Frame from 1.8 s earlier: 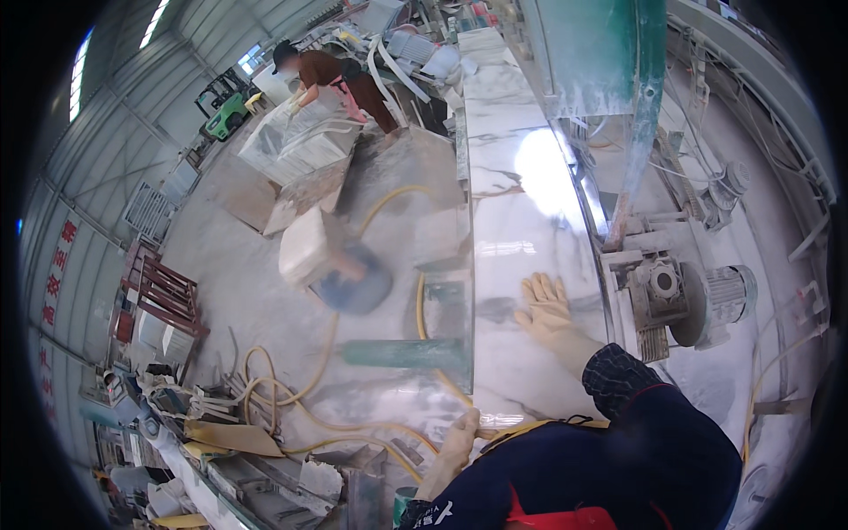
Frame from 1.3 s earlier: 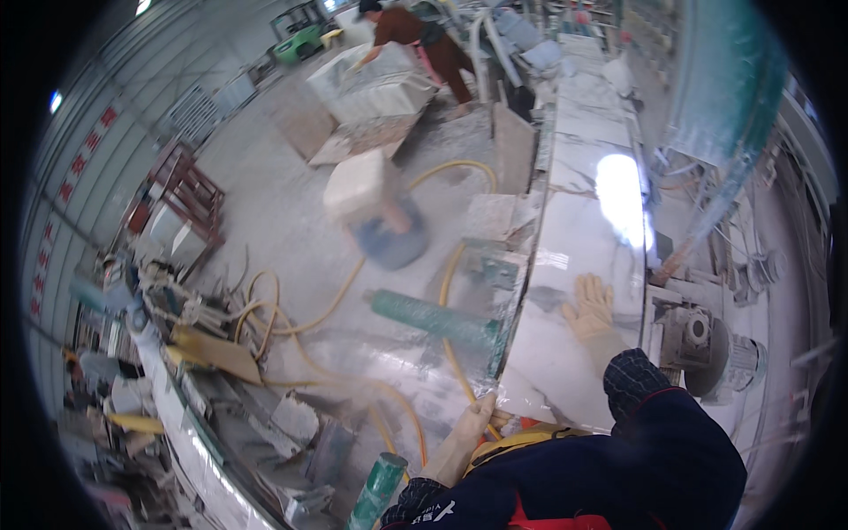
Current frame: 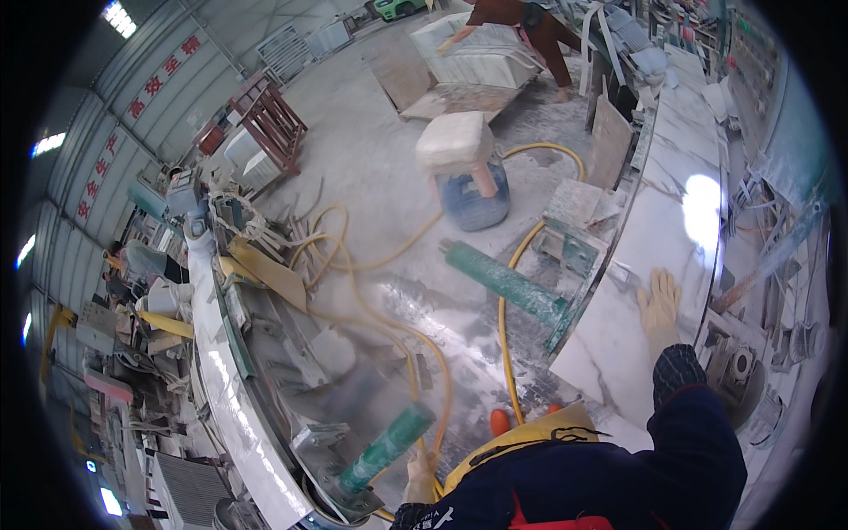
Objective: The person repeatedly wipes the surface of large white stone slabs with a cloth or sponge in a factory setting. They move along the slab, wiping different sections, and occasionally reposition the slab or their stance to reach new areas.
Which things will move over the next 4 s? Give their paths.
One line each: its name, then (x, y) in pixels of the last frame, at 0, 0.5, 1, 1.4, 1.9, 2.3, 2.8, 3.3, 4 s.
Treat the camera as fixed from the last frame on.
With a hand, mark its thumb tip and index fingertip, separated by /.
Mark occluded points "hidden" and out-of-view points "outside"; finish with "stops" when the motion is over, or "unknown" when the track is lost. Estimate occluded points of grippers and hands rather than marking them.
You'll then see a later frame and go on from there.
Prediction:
white marble slab with dark veins: (622, 350) (619, 348) (625, 343) (632, 330) (631, 335) (627, 330) (640, 317) (646, 293) (646, 293)
plain white marble slab: (269, 480) (269, 480) (269, 480) (269, 480) (269, 480) (269, 480) (269, 480) (252, 519) (244, 519)
left hand: (422, 448)/(426, 447) (422, 453)/(427, 455) (426, 449)/(431, 450) (431, 445)/(437, 447) (428, 454)/(434, 456) (428, 468)/(435, 468) outside (322, 521)/(323, 529) (304, 504)/(292, 505)

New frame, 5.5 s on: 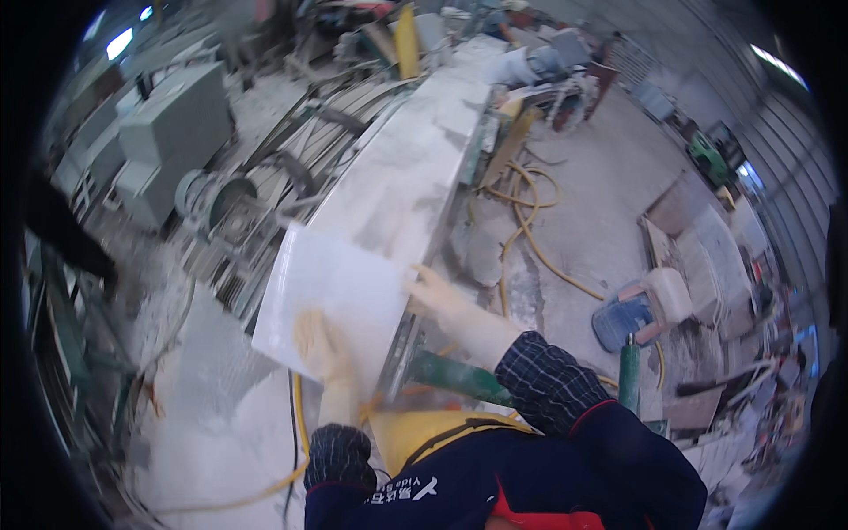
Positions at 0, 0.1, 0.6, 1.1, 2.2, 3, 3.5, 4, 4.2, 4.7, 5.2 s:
plain white marble slab: (334, 311) (336, 309) (329, 328) (441, 392) (629, 506) (618, 504) (620, 504) (623, 504) (621, 505) (614, 499) (618, 497)
left hand: (332, 328)/(316, 313) (330, 332)/(315, 317) (337, 359)/(345, 358) (397, 367)/(401, 365) (608, 456)/(588, 456) (599, 458)/(582, 458) (599, 460)/(586, 461) (603, 459)/(591, 461) (593, 454)/(580, 456) (586, 449)/(571, 449) (587, 450)/(572, 451)
right hand: (400, 284)/(407, 267) (395, 287)/(401, 266) (374, 329)/(370, 317) (464, 431)/(458, 408) outside outside outside outside (612, 523)/(620, 524) (623, 491)/(634, 491) (625, 488)/(635, 490)

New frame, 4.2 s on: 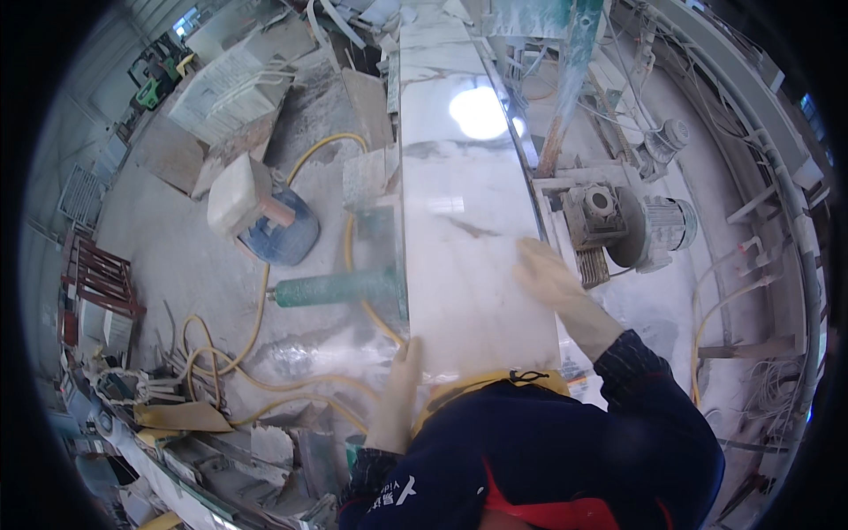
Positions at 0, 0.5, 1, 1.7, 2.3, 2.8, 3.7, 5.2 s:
plain white marble slab: (482, 307) (476, 296) (472, 293) (477, 283) (473, 278) (472, 273) (472, 270) (470, 259)
left hand: (413, 339)/(422, 340) (411, 341)/(418, 343) (411, 340)/(419, 344) (419, 335)/(427, 337) (408, 335)/(416, 330) (392, 460)/(398, 459) stops
right hand: (519, 269)/(523, 240) (468, 254)/(470, 225) (464, 251)/(469, 220) (468, 244)/(472, 213) (468, 237)/(472, 204) (469, 229)/(473, 200) (466, 221)/(471, 193) (464, 210)/(468, 183)

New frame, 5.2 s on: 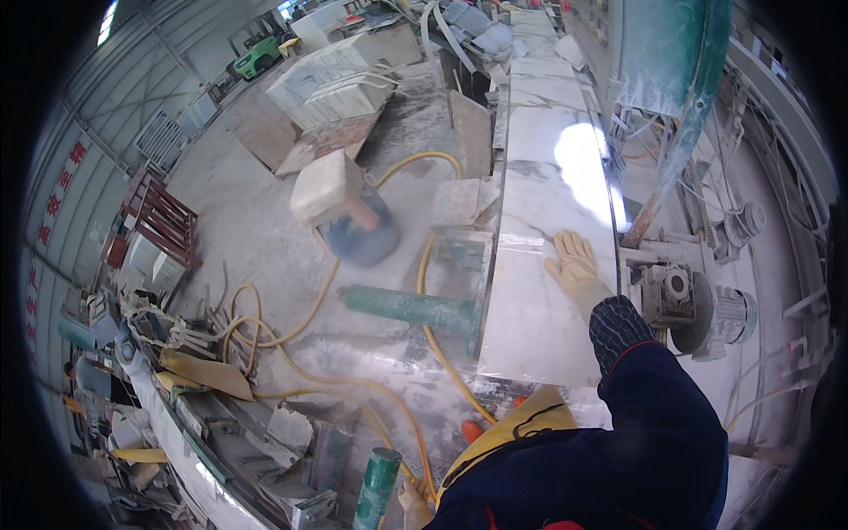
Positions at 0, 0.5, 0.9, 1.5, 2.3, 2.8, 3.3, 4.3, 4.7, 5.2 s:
plain white marble slab: (545, 313) (544, 308) (544, 304) (544, 300) (560, 280) (558, 256) stops
left hand: (404, 479)/(408, 475) (400, 475)/(404, 472) (398, 473)/(401, 472) (398, 473)/(401, 471) (448, 494)/(452, 492) outside outside outside outside outside

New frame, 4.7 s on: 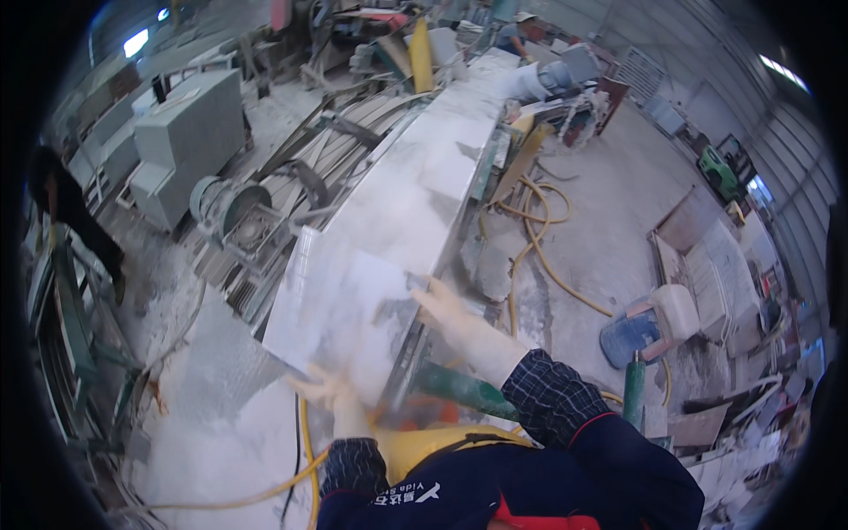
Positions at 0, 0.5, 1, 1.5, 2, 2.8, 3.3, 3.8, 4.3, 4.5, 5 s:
white marble slab with gray mottling: (342, 315) (315, 345) (377, 374) (596, 398) (612, 507) (596, 519) (597, 518) (605, 519) stops
left hand: (311, 362)/(294, 362) (305, 364)/(316, 363) (365, 364)/(369, 364) (529, 355)/(510, 347) (616, 459)/(602, 464) (609, 477)/(596, 477) (614, 475)/(603, 478) (604, 471)/(594, 472) (596, 474)/(580, 479) (599, 476)/(587, 482) (600, 481)/(590, 486)
right hand: (413, 293)/(411, 280) (381, 360)/(382, 345) (482, 449)/(472, 405) (588, 475)/(576, 460) outside outside outside outside (624, 511)/(633, 513) stops

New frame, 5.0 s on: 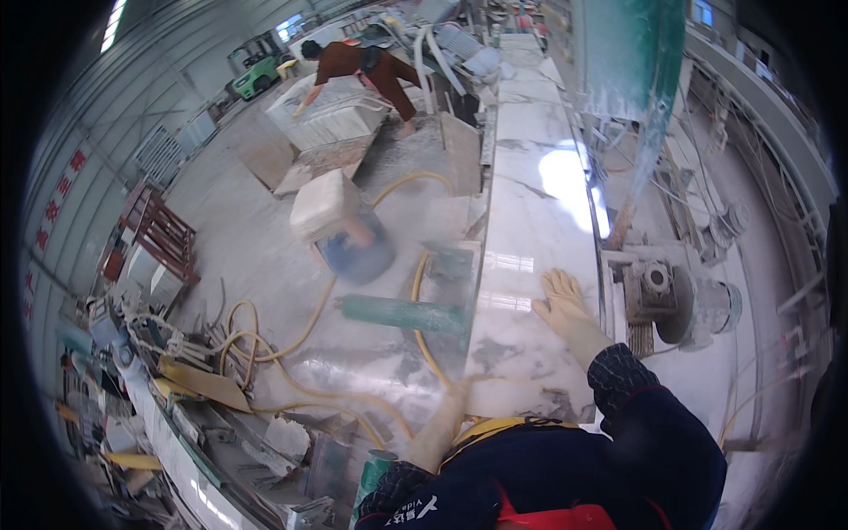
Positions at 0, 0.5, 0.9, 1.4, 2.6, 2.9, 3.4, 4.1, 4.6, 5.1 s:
white marble slab with gray mottling: (533, 355) (527, 355) (528, 350) (529, 343) (532, 332) (534, 330) (533, 327) (535, 333) (547, 310) (549, 297)
left hand: (474, 378)/(485, 379) (412, 409)/(421, 406) (437, 400)/(446, 396) (462, 391)/(470, 392) (463, 387)/(475, 392) (463, 385)/(477, 392) (465, 380)/(479, 388) (425, 477)/(434, 476) (420, 508)/(426, 507) (417, 493)/(423, 490)
right hand: (538, 304)/(547, 275) (539, 300)/(549, 272) (540, 297)/(550, 269) (539, 294)/(549, 266) (541, 289)/(549, 263) (540, 287)/(549, 261) (523, 288)/(530, 260) (530, 272)/(535, 247) (539, 254)/(539, 234) (541, 267)/(545, 248)

